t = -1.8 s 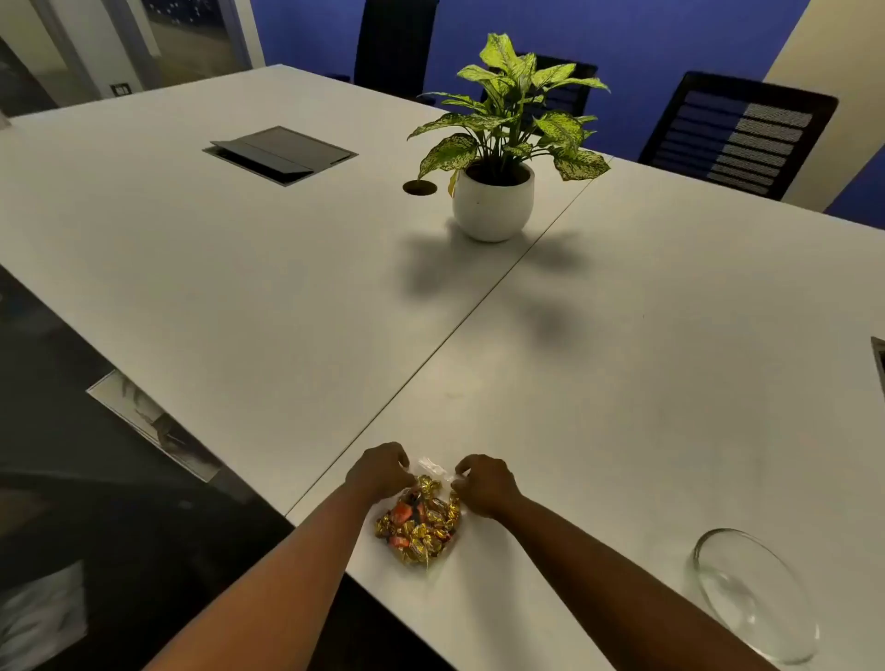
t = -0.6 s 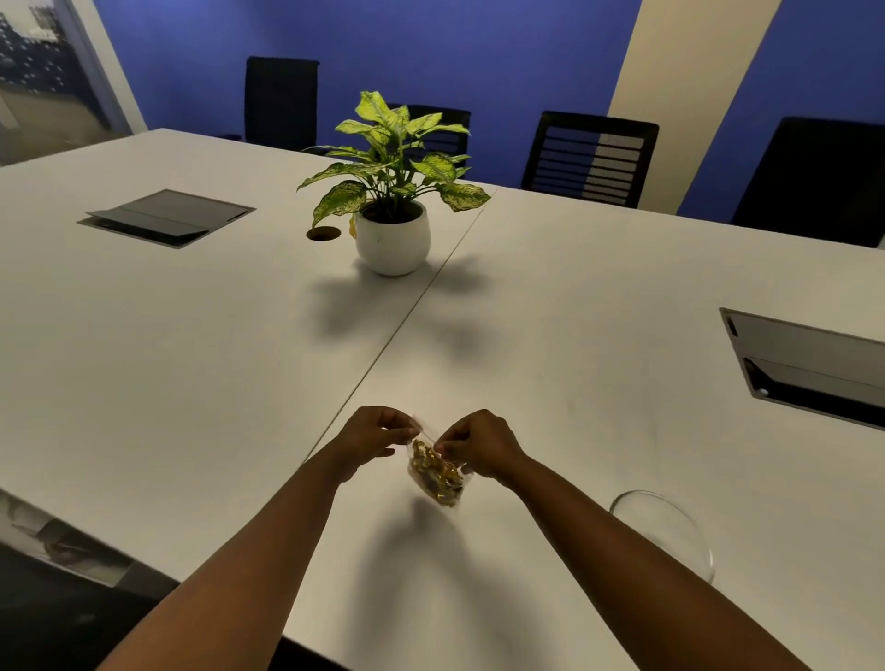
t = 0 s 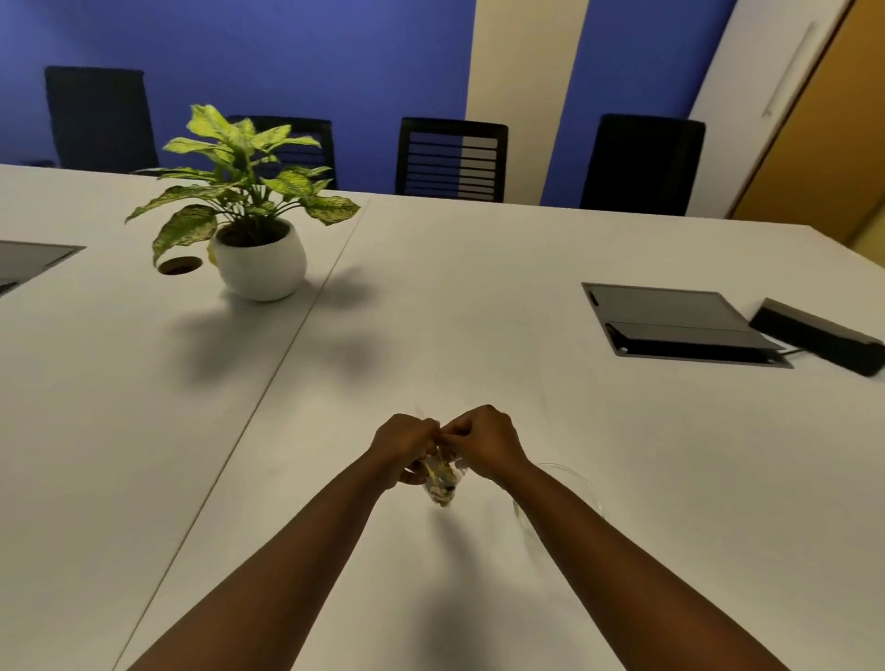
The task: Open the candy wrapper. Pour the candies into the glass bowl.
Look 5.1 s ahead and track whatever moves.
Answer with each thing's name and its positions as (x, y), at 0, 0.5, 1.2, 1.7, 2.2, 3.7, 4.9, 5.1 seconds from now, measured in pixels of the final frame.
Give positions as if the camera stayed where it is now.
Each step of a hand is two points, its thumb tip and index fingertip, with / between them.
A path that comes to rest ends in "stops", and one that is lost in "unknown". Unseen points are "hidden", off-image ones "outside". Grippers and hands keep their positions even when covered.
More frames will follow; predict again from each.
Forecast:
clear plastic candy bag: (441, 475) (476, 480) (488, 465) (491, 465) (490, 453) (467, 454) (488, 413) (493, 428)
clear glass bowl: (559, 506) (559, 506) (559, 506) (559, 506) (559, 506) (560, 505) (477, 507) (477, 507)
gold and orange wrapped candies: (441, 480) (477, 485) (487, 473) (490, 472) (489, 460) (463, 468) (486, 419) (497, 434)
left hand: (434, 432)/(435, 450) (469, 416)/(469, 454) (479, 420)/(491, 451) (484, 432)/(491, 455) (482, 419)/(486, 445) (456, 429)/(459, 444) (460, 392)/(465, 412) (467, 404)/(471, 419)
right hand: (439, 437)/(435, 443) (471, 439)/(473, 433) (481, 437)/(489, 438) (499, 429)/(489, 431) (492, 417)/(485, 431) (555, 478)/(579, 477) (507, 415)/(488, 423) (514, 434)/(497, 420)

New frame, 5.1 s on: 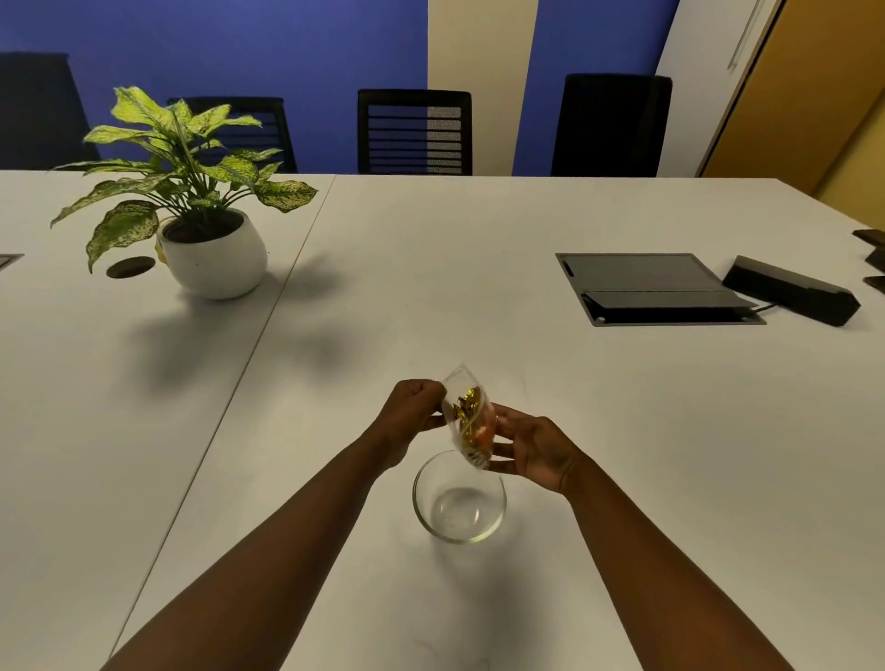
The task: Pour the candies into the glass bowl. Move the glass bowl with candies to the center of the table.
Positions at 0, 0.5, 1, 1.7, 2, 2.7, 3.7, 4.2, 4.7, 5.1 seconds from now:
clear plastic candy bag: (469, 416) (485, 461) (480, 470) (476, 475) (473, 465) (472, 431) (379, 511) (375, 506) (389, 514) (389, 514)
clear glass bowl: (459, 497) (459, 497) (459, 497) (459, 497) (459, 497) (459, 497) (455, 494) (457, 488) (449, 406) (449, 323)
gold and orange wrapped candies: (473, 422) (492, 464) (481, 475) (473, 483) (464, 495) (451, 508) (449, 505) (453, 498) (446, 414) (446, 332)
left hand: (440, 394)/(443, 411) (444, 457)/(442, 435) (428, 478)/(442, 461) (451, 486)/(457, 453) (454, 483)/(457, 451) (445, 460)/(452, 451) (356, 508)/(347, 499) (348, 463)/(338, 465) (417, 383)/(428, 397) (415, 315)/(429, 331)
right hand: (491, 420)/(473, 407) (507, 450)/(499, 430) (492, 449)/(476, 423) (471, 444)/(470, 440) (460, 436)/(459, 433) (449, 398)/(451, 397) (467, 459)/(467, 467) (477, 455)/(467, 466) (478, 391)/(467, 396) (487, 319)/(466, 320)

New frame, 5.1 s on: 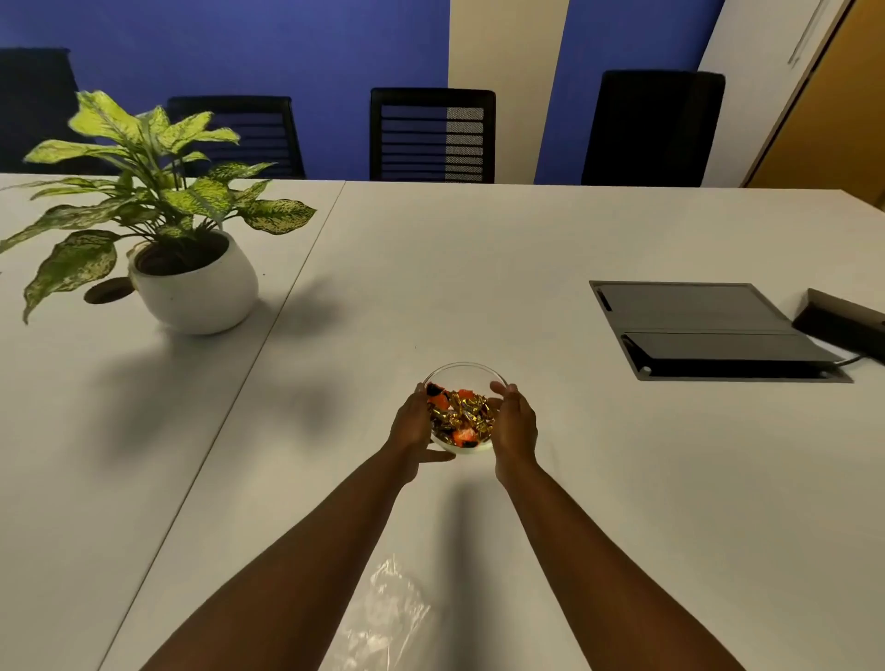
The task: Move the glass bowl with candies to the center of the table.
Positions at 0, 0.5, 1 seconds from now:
clear glass bowl: (465, 407) (464, 332) (458, 332)
gold and orange wrapped candies: (460, 416) (461, 337) (454, 335)
left hand: (422, 384)/(440, 397) (432, 317)/(445, 332) (428, 316)/(440, 332)
right hand: (514, 390)/(487, 386) (504, 326)/(483, 327) (497, 326)/(480, 329)

